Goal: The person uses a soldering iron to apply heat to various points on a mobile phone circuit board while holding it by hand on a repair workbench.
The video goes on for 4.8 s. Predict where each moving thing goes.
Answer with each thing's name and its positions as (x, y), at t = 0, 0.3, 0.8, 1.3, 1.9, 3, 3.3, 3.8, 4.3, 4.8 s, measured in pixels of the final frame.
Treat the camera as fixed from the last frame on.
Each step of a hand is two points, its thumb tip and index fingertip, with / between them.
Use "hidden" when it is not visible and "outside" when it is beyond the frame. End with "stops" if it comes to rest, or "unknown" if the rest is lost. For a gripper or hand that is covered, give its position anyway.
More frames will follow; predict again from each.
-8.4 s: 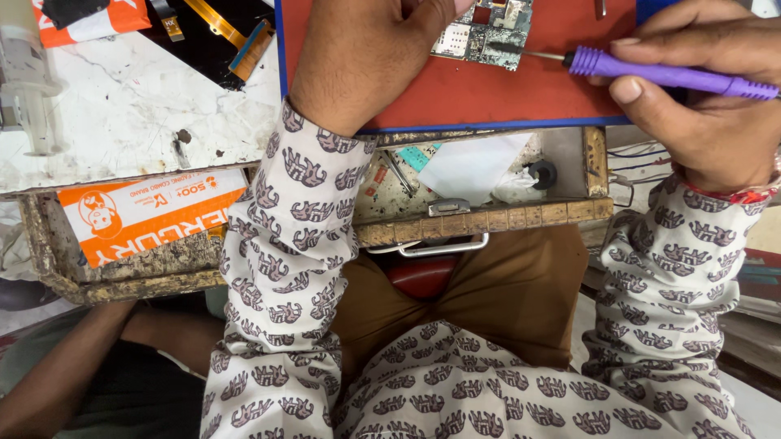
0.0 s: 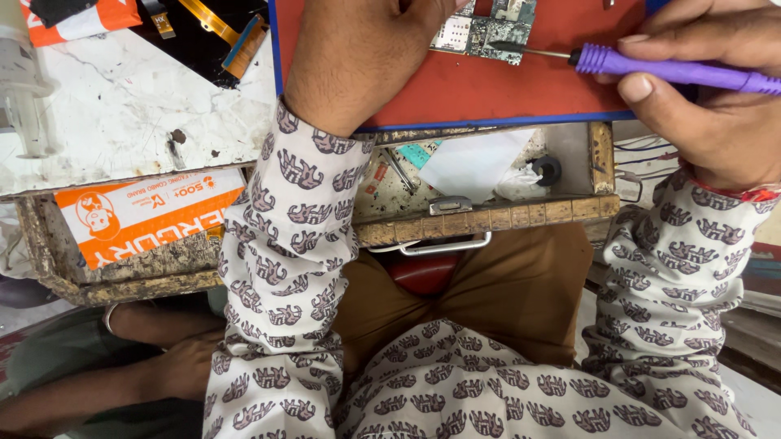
green phone circuit board: (487, 26) (487, 25) (486, 24) (478, 9) (482, 23) (489, 77) (496, 88) (490, 78) stops
purple-handled soldering iron: (643, 67) (648, 64) (651, 63) (643, 112) (531, 150) (607, 183) (590, 193) (580, 191) (567, 194) (545, 193)
left hand: outside outside/(424, 1) outside/(429, 1) outside outside (459, 142)/outside (455, 138)/outside (462, 142)/(527, 4) (459, 145)/(531, 6) (457, 145)/(525, 10)
right hand: (633, 72)/(634, 53) (636, 71)/(644, 53) (658, 66)/(668, 41) (631, 126)/(642, 84) (526, 153)/(531, 126) (590, 187)/(618, 162) (577, 186)/(605, 169) (564, 180)/(587, 170) (556, 193)/(579, 181) (544, 191)/(557, 173)

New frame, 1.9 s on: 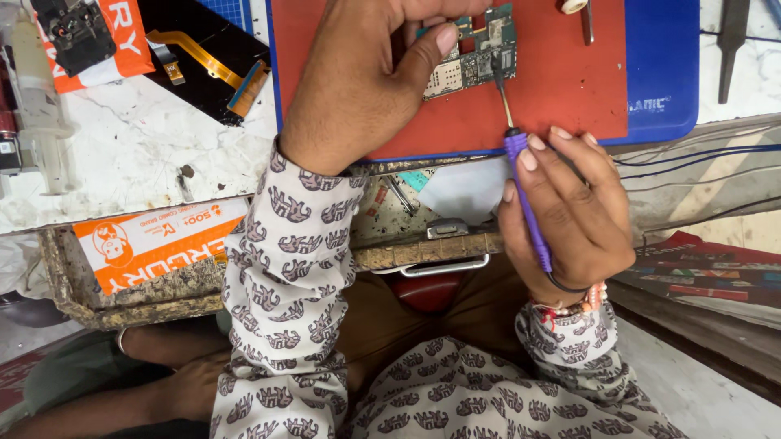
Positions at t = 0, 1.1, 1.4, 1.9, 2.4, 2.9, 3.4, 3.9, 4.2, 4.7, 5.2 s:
green phone circuit board: (472, 56) (480, 107) (487, 117) (481, 109) stops
purple-handled soldering iron: (522, 174) (596, 207) (581, 216) (571, 213) (560, 214) (538, 213) (546, 210) stops
left hand: (452, 27)/(471, 6) (454, 166)/(507, 31) (449, 162)/(529, 34) (456, 166)/(512, 44) (454, 170)/(516, 45) (451, 169)/(510, 49) (452, 169)/(514, 47) (449, 169)/(511, 50) (448, 171)/(510, 50) (450, 170)/(514, 51) (451, 170)/(507, 54)
right hand: (518, 176)/(522, 153) (580, 211)/(607, 186) (568, 209)/(594, 192) (556, 203)/(578, 192) (549, 213)/(571, 202) (538, 211)/(550, 194) stops

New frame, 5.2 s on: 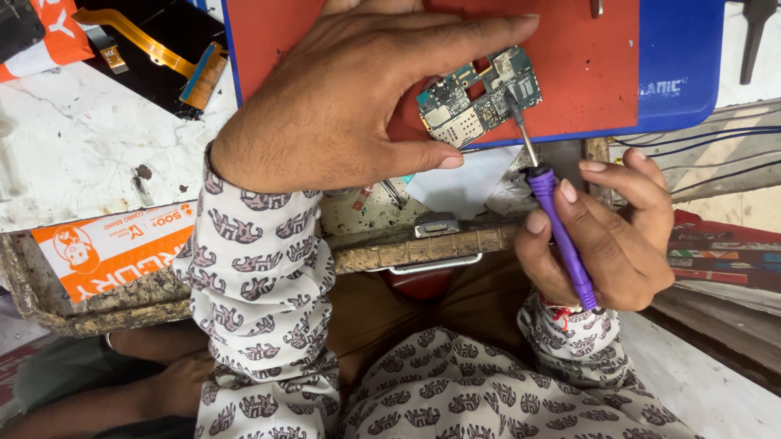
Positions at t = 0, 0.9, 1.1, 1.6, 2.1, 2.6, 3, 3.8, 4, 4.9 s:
right hand: (542, 198)/(559, 182) (542, 202)/(556, 190) (540, 201)/(553, 186) (538, 205)/(551, 193) stops

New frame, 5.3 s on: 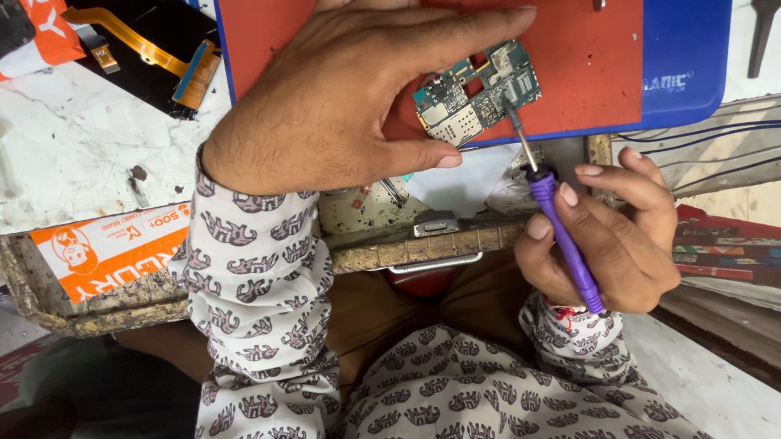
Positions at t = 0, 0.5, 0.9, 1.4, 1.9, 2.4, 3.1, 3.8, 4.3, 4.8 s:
green phone circuit board: (477, 93) (478, 94) (478, 94) (476, 95) (474, 95) (478, 88) (484, 63) (483, 74) stops
purple-handled soldering iron: (552, 206) (547, 209) (553, 210) (558, 210) (552, 216) (584, 215) (595, 228) (530, 214) (524, 212) (521, 212)
left hand: (450, 160)/(514, 13) (450, 162)/(511, 17) (449, 161)/(510, 16) (444, 161)/(509, 18) (447, 162)/(514, 16) (446, 162)/(480, 41) (447, 71)/(460, 37) (448, 69)/(418, 62) (446, 70)/(410, 70) (442, 72)/(405, 69)
right hand: (545, 202)/(556, 191) (548, 203)/(560, 191) (551, 203)/(563, 191) (550, 206)/(562, 196) (549, 211)/(561, 203) (577, 223)/(603, 201) (590, 255)/(607, 214) (526, 223)/(532, 202) (522, 217)/(528, 198) (521, 219)/(526, 201)

